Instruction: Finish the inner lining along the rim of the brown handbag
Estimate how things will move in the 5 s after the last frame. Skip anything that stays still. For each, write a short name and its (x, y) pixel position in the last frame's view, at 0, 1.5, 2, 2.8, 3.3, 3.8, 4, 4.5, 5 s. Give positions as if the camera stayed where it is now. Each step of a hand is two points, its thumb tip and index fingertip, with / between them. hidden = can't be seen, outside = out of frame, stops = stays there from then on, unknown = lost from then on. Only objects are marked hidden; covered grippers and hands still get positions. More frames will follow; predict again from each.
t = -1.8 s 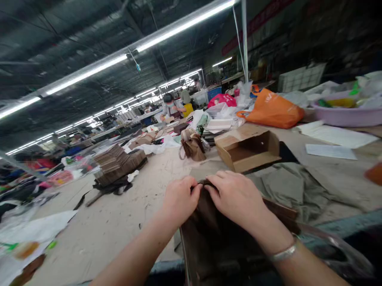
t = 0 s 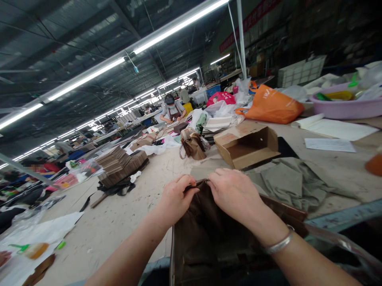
left hand: (196, 189)/(198, 188) (196, 184)/(196, 187) (196, 185)/(197, 187) (198, 186)/(202, 187) (198, 185)/(201, 186) (199, 184)/(200, 180) (198, 185)/(201, 184) (197, 189)/(196, 185) (190, 189)/(192, 193)
right hand: (212, 181)/(214, 187) (208, 185)/(210, 183) (210, 181)/(211, 185) (209, 180)/(211, 184) (209, 180)/(211, 183) (209, 180)/(211, 183) (209, 181)/(211, 182) (207, 181)/(206, 181) (207, 181)/(207, 182)

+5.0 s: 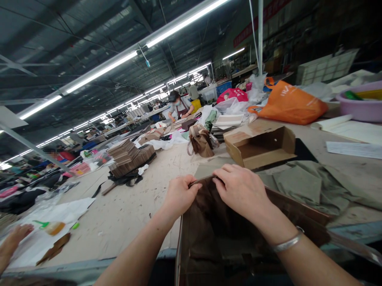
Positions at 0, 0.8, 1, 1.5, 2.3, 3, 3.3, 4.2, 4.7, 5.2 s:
brown handbag with fabric lining: (236, 237) (236, 241) (237, 239) (233, 240) (237, 237) (236, 237) (234, 232) (202, 228) (184, 225) (198, 205)
left hand: (199, 185)/(200, 189) (201, 186)/(201, 189) (202, 187)/(198, 188) (201, 183)/(206, 184) (205, 180)/(208, 185) (207, 184)/(210, 185) (206, 178)/(205, 183) unknown
right hand: (217, 178)/(217, 179) (210, 180)/(216, 181) (210, 180)/(215, 181) (210, 179)/(216, 181) (213, 177)/(215, 183) (216, 177)/(217, 182) (220, 184)/(214, 158) (233, 179)/(219, 179) (213, 228)/(201, 198) (212, 210)/(213, 179)

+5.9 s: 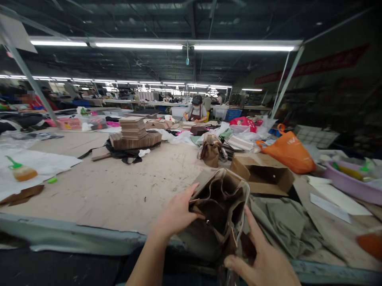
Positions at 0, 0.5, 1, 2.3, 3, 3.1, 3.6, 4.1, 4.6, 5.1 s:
brown handbag with fabric lining: (217, 216) (210, 218) (212, 217) (213, 208) (212, 215) (212, 216) (212, 216) (214, 214) (218, 209) (217, 209)
left hand: (202, 217)/(199, 184) (195, 203)/(192, 183) (195, 191)/(198, 187) (194, 190)/(193, 190) (197, 187)/(193, 176) (201, 185)/(197, 175) (201, 180)/(198, 184) (205, 179)/(201, 183) stops
right hand: (233, 249)/(248, 208) (213, 193)/(203, 183) (212, 189)/(216, 190) (213, 175)/(213, 174) (213, 176)/(213, 176) (214, 176)/(213, 176) (213, 177)/(214, 177) (215, 175)/(213, 177) (226, 177)/(225, 172) (222, 171)/(220, 170)

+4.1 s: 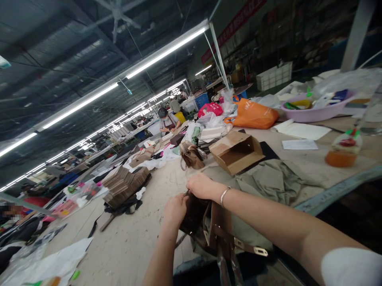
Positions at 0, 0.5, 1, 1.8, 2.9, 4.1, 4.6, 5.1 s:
brown handbag with fabric lining: (206, 222) (206, 217) (206, 216) (207, 217) (208, 215) (200, 224) (205, 227) (219, 244)
left hand: (186, 197)/(187, 201) (187, 197)/(188, 203) (186, 197)/(186, 203) (191, 188)/(190, 187) (195, 181)/(194, 185) unknown
right hand: (191, 190)/(192, 191) (198, 186)/(197, 182) (195, 183)/(194, 181) (194, 183)/(194, 179) (248, 245)/(235, 226) (225, 279)/(216, 232) (250, 207)/(225, 192) (239, 210)/(221, 196)

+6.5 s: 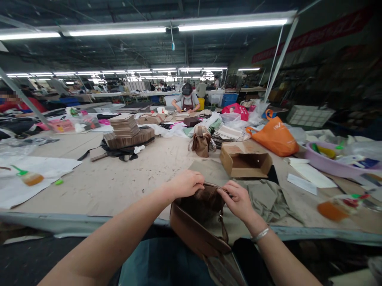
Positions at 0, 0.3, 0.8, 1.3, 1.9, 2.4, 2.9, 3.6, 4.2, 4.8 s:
brown handbag with fabric lining: (201, 218) (199, 217) (198, 219) (198, 220) (196, 221) (196, 222) (196, 221) (194, 211) (201, 216) (196, 218)
left hand: (203, 187)/(202, 189) (202, 182)/(200, 185) (202, 182)/(199, 184) (203, 182)/(200, 183) (199, 185)/(195, 184) (196, 181)/(193, 181) (196, 180)/(194, 180) (174, 191)/(184, 172) (195, 183)/(197, 183) (198, 179)/(195, 180)
right hand: (221, 190)/(220, 195) (220, 189)/(220, 194) (213, 188)/(213, 188) (213, 186)/(214, 191) (208, 183)/(210, 187) (208, 183)/(211, 189) (205, 187)/(209, 186) (204, 186)/(209, 189) (210, 191)/(214, 195) (205, 198)/(211, 195)

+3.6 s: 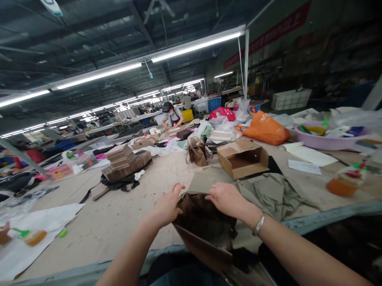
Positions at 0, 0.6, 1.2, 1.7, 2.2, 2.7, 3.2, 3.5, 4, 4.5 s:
brown handbag with fabric lining: (205, 228) (212, 232) (208, 235) (209, 231) stops
left hand: (180, 211)/(186, 189) (199, 198)/(200, 197) (200, 193)/(198, 195) (197, 203)/(194, 185) (190, 203)/(191, 198) (192, 194)/(190, 196) stops
right hand: (208, 198)/(214, 200) (215, 203)/(220, 206) (212, 211)/(217, 206) (204, 196)/(212, 201) (206, 197)/(212, 201) (205, 197)/(214, 202) (197, 197)/(207, 200) (199, 193)/(207, 197) (200, 194)/(207, 196) (198, 193)/(199, 193)

